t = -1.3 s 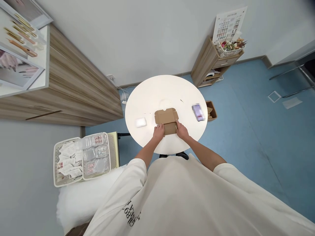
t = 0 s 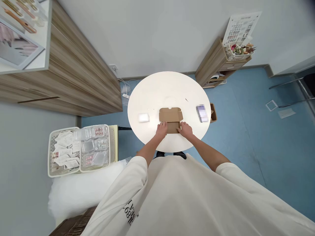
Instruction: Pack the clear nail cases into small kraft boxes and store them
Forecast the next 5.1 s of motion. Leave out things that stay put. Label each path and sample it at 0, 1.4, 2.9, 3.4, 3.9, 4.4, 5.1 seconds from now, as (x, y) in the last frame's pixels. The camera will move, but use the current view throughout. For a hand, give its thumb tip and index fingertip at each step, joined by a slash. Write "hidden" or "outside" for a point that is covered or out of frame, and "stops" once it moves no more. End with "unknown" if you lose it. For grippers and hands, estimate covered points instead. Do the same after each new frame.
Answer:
small kraft cardboard box: (171, 120) (171, 120) (172, 118) (172, 118) (172, 121) (172, 120) (171, 128)
white foam-wrapped nail case: (144, 118) (143, 118) (179, 126) (179, 126) (179, 126) (179, 126) hidden
left hand: (165, 134)/(168, 123) (145, 120)/(140, 120) (163, 121)/(162, 119) (162, 112)/(164, 116) (159, 112)/(163, 116) (158, 111)/(163, 115) (165, 130)/(165, 126)
right hand: (178, 129)/(180, 126) (177, 133)/(175, 121) (177, 131)/(178, 120) (183, 113)/(181, 114) (187, 112)/(181, 114) (188, 111)/(180, 113) (178, 130)/(177, 125)

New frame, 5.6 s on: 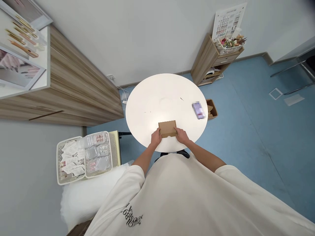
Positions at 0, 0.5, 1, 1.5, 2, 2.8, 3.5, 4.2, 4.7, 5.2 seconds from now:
small kraft cardboard box: (168, 128) (167, 124) (167, 122) (166, 121) (166, 120) (166, 120) (166, 120) (166, 120) (166, 121) (166, 126)
left hand: (161, 135)/(162, 129) (164, 129)/(160, 123) (159, 124)/(158, 120) (158, 121)/(157, 119) (158, 121)/(158, 122) (158, 124)/(158, 121) (158, 124)/(158, 120) (156, 129)/(158, 118) (159, 128)/(158, 119) (160, 135)/(158, 128)
right hand: (177, 135)/(174, 127) (175, 127)/(175, 122) (175, 124)/(174, 118) (175, 121)/(174, 118) (175, 120)/(173, 117) (175, 120)/(174, 119) (175, 120)/(174, 119) (175, 119)/(173, 118) (176, 120)/(173, 118) (177, 130)/(175, 127)

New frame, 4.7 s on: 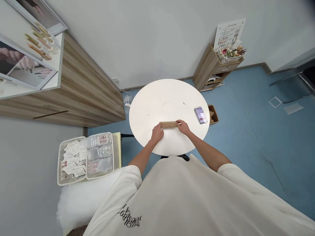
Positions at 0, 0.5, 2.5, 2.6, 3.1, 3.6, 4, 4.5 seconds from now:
small kraft cardboard box: (169, 125) (169, 129) (232, 110) (234, 109) hidden hidden hidden hidden
left hand: (162, 131)/(161, 123) (162, 138)/(161, 132) unknown
right hand: (178, 124)/(176, 122) (179, 134)/(177, 131) (238, 117)/(241, 112) (238, 118)/(239, 113) (231, 124)/(228, 121) (220, 123)/(217, 120) (204, 124)/(201, 122) (168, 146)/(165, 143)

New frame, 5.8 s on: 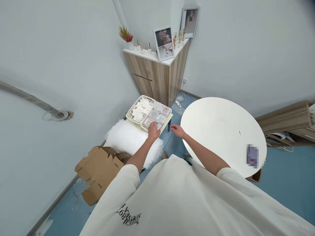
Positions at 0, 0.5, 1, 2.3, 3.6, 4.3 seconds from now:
clear plastic nail case: hidden (157, 127) (185, 128) (218, 147) stops
left hand: (159, 129)/(159, 124) (158, 130)/(156, 126) (183, 133)/(184, 126) (218, 152)/(217, 146) (219, 143)/(217, 142) (214, 149)/(214, 143)
right hand: (172, 129)/(170, 127) (163, 128)/(163, 127) (188, 129)/(189, 127) (224, 153)/(223, 149) (225, 148)/(221, 147) (227, 146)/(223, 146)

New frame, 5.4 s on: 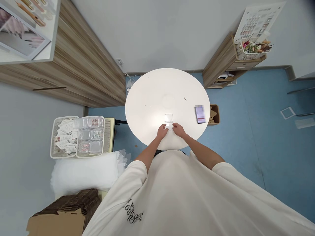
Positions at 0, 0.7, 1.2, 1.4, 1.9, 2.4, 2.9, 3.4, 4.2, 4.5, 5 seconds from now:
white card of dark press-on nails: hidden hidden hidden hidden hidden hidden (55, 147) (109, 132) (170, 131) (171, 127) (169, 127)
left hand: (168, 129)/(167, 125) (145, 134)/(144, 129) (80, 154)/(79, 148) (62, 159)/(60, 154) (68, 151)/(64, 150) (67, 150)/(61, 147) (63, 146)/(48, 142) (112, 137)/(105, 127) (165, 133)/(165, 131) (166, 132)/(165, 126) (167, 132)/(165, 126)
right hand: (174, 128)/(172, 125) (157, 125)/(153, 123) (110, 140)/(107, 141) (88, 148)/(85, 149) (74, 152)/(71, 153) (73, 152)/(70, 152) (70, 144)/(72, 143) (115, 131)/(117, 127) (172, 131)/(173, 129) (174, 128)/(174, 127) (172, 127)/(172, 126)

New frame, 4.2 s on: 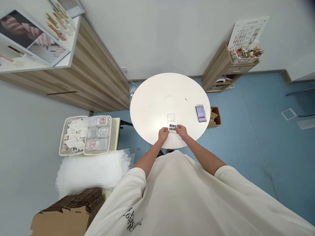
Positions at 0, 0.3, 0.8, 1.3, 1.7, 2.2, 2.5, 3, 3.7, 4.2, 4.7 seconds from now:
white card of dark press-on nails: (172, 128) (173, 125) (171, 125) (172, 124) (172, 124) (170, 123) (170, 124) (170, 123) (170, 121) stops
left hand: (168, 130)/(168, 128) (169, 130)/(168, 125) (170, 130)/(167, 125) (168, 122)/(167, 118) (168, 120)/(166, 116) (167, 121)/(167, 116) (167, 126)/(167, 122) (167, 136)/(169, 127) (169, 135)/(170, 125) (167, 138)/(168, 127) (152, 147)/(150, 138)
right hand: (175, 128)/(175, 127) (176, 125)/(177, 125) (174, 125)/(174, 124) (176, 120)/(175, 117) (175, 119)/(175, 116) (175, 116)/(175, 115) (176, 120)/(175, 119) (173, 134)/(172, 126) (174, 134)/(172, 124) (175, 135)/(174, 125) (167, 138)/(166, 130)

